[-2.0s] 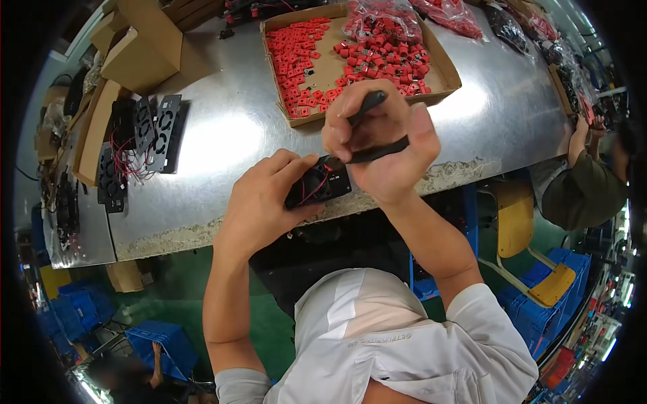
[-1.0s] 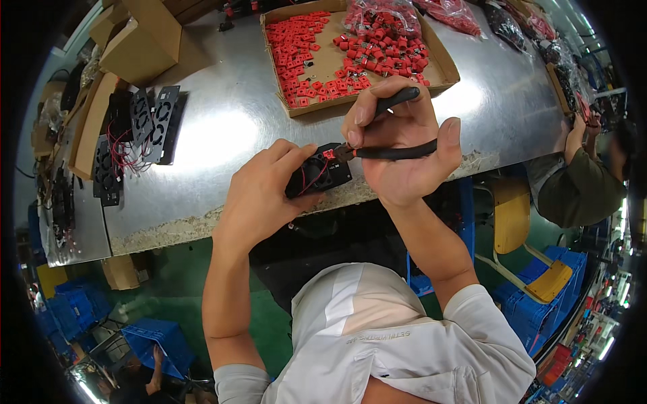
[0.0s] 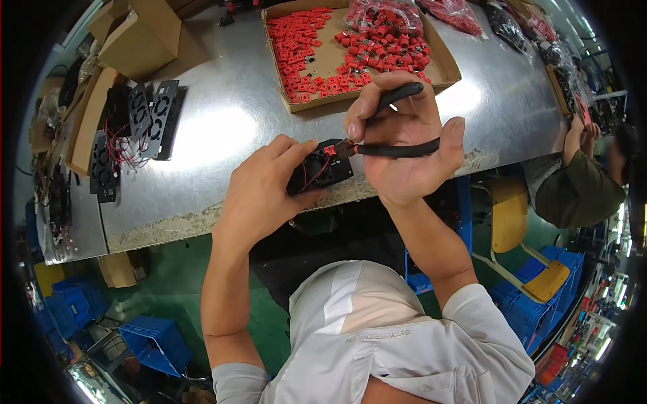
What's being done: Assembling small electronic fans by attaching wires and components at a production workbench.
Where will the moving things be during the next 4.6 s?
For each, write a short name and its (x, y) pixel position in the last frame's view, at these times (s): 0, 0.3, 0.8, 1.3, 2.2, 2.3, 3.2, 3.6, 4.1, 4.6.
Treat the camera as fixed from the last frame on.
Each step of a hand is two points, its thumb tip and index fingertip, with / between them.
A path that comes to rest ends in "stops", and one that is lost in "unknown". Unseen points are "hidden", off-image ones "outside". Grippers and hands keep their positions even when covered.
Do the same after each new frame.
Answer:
black-handled cutting pliers: (367, 148) (366, 150) (373, 151) (383, 203) (434, 190) (429, 167) (360, 132) (357, 130) (349, 128) (345, 131)
left hand: (315, 195)/(313, 146) (315, 195)/(313, 147) (312, 189)/(314, 143) (298, 184)/(329, 146) (314, 192)/(320, 142) (318, 192)/(320, 142) (326, 190)/(318, 141) unknown
right hand: (483, 125)/(382, 80) (478, 126)/(375, 79) (464, 130)/(367, 110) (383, 255)/(326, 241) (529, 179)/(455, 156) (528, 148)/(437, 124) (460, 80)/(353, 64) (447, 76)/(347, 63) (415, 55)/(329, 64) (402, 66)/(328, 74)

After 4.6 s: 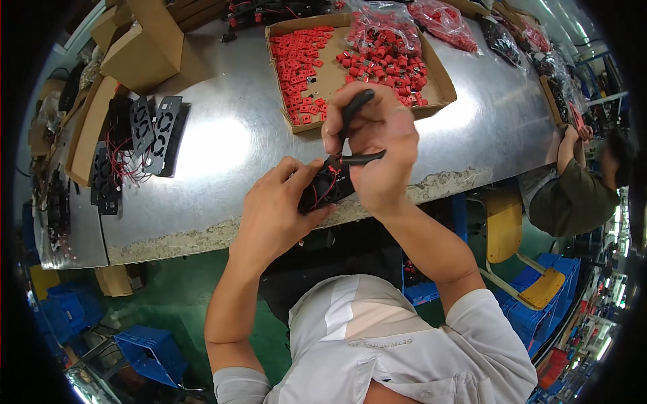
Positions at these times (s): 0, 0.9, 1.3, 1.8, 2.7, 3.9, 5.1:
black-handled cutting pliers: (350, 160) (324, 170) (440, 177) (408, 171) (372, 160) (373, 158) (371, 147)
black dual-fan panel with wires: (323, 188) (282, 169) (309, 179) (315, 183) (315, 180) (316, 176) (321, 180)
left hand: (323, 210)/(319, 162) (295, 193)/(312, 162) (308, 206)/(319, 159) (316, 207)/(317, 160) (319, 208)/(315, 159) stops
right hand: (405, 100)/(333, 102) (361, 186)/(315, 204) (526, 154)/(453, 150) (516, 147)/(440, 112) (486, 116)/(370, 101) (480, 126)/(388, 99) (474, 93)/(370, 77)

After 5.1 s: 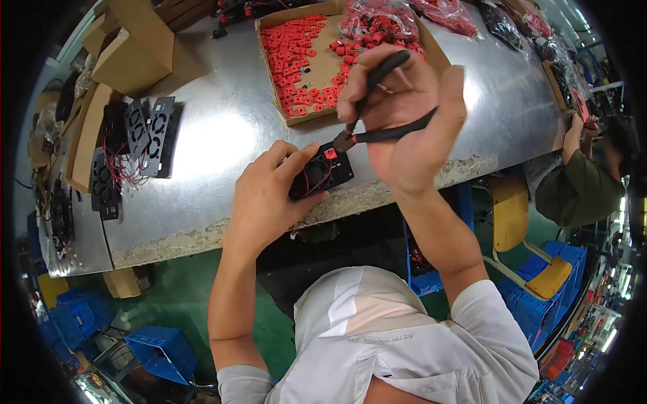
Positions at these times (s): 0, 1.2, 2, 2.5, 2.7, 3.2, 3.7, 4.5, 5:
black-handled cutting pliers: (365, 136) (374, 143) (359, 145) (372, 156) (372, 151) (348, 130) (377, 151) (363, 153) (353, 150)
black dual-fan panel with wires: (318, 173) (311, 168) (310, 169) (315, 179) (311, 183) (300, 171) (324, 179) stops
left hand: (320, 197)/(315, 147) (313, 195)/(313, 147) (312, 195)/(314, 146) (315, 207)/(320, 157) (308, 203)/(311, 157) (297, 192)/(317, 152) (322, 205)/(320, 155) (328, 204)/(320, 156) (327, 203)/(322, 159)
right hand: (475, 75)/(361, 63) (483, 97)/(366, 87) (441, 77)/(327, 93) (440, 89)/(351, 122) (434, 121)/(349, 161) (428, 89)/(316, 142) (482, 102)/(379, 90) (449, 110)/(349, 105) (402, 107)/(315, 122)

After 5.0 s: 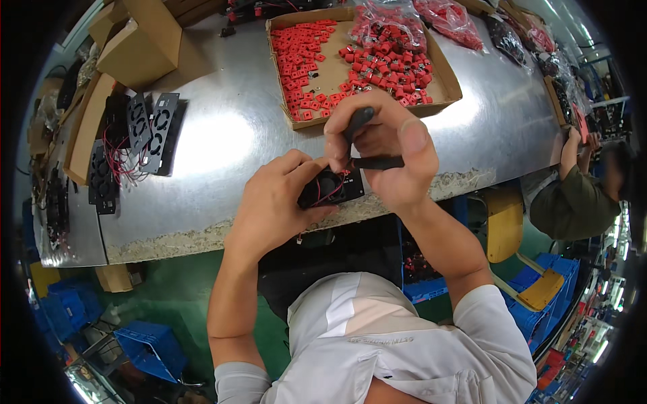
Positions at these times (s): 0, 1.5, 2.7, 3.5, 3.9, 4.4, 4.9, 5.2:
black-handled cutting pliers: (363, 162) (394, 159) (380, 163) (378, 171) (354, 154) (403, 129) stops
black dual-fan panel with wires: (328, 188) (322, 179) (323, 179) (322, 176) (325, 184) (316, 187) (403, 153) (519, 125)
left hand: (328, 210)/(326, 166) (320, 205)/(323, 157) (329, 202)/(321, 156) (330, 200)/(319, 156) (325, 202)/(321, 157) (312, 213)/(312, 163) (381, 203)/(390, 141) (413, 252)/(426, 212)
right hand: (414, 124)/(324, 131) (518, 133)/(415, 104) (500, 175)/(407, 128) (489, 168)/(395, 130) (451, 95)/(359, 92) (351, 176)/(357, 124) (455, 147)/(445, 134) (535, 147)/(537, 148)

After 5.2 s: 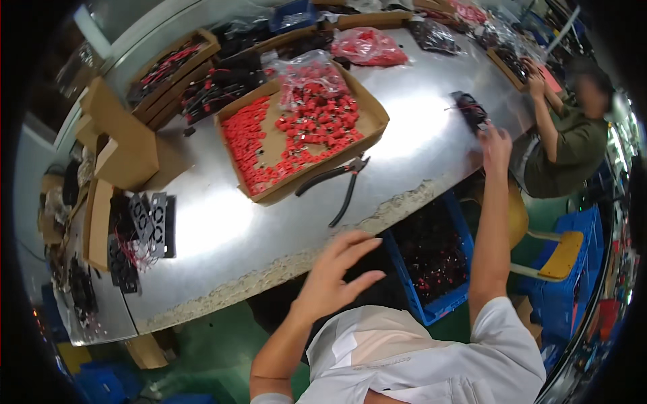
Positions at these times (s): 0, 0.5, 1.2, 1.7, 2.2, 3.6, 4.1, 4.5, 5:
black dual-fan panel with wires: (160, 224) (160, 224) (168, 219) (179, 219) (232, 236) (230, 233) (255, 226) (239, 250) (258, 254)
red connector with metal terminal: hidden hidden (343, 206) (266, 217) (263, 234) (265, 266) (271, 275) (292, 231) (271, 230)
left hand: (382, 276)/(381, 238) (376, 219)/(424, 208) (175, 205)/(152, 187) (149, 228)/(145, 182) (175, 215)/(194, 192) (203, 259)/(192, 240) (271, 234)/(243, 203) (265, 267)/(237, 216) (272, 283)/(252, 222)
right hand: (494, 126)/(498, 126) (314, 122)/(317, 111) (343, 211)/(341, 197) (276, 224)/(264, 207) (269, 235)/(263, 217) (276, 274)/(268, 256) (283, 281)/(275, 270) (300, 233)/(287, 212) (281, 239)/(271, 226)

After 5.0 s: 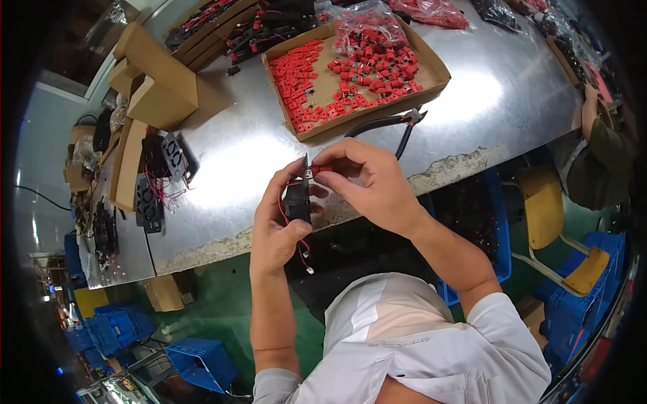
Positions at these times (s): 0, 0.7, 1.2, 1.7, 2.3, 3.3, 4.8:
black dual-fan panel with wires: (299, 195) (312, 192) (320, 191) (320, 195) (317, 196) (322, 187) (321, 190)
red connector with metal terminal: (317, 171) (324, 180) (332, 174) (330, 176) (333, 181) (333, 173) hidden
left hand: (311, 227)/(297, 160) (329, 215)/(313, 175) (327, 211)/(317, 171) (323, 216)/(319, 172) (322, 218)/(321, 173) (324, 211)/(321, 168) (322, 210)/(320, 168)
right hand: (327, 181)/(318, 166) (349, 181)/(343, 158) (341, 178)/(336, 168) (340, 183)/(336, 170) (344, 183)/(338, 169) (350, 93)/(346, 86) (341, 177)/(340, 164)

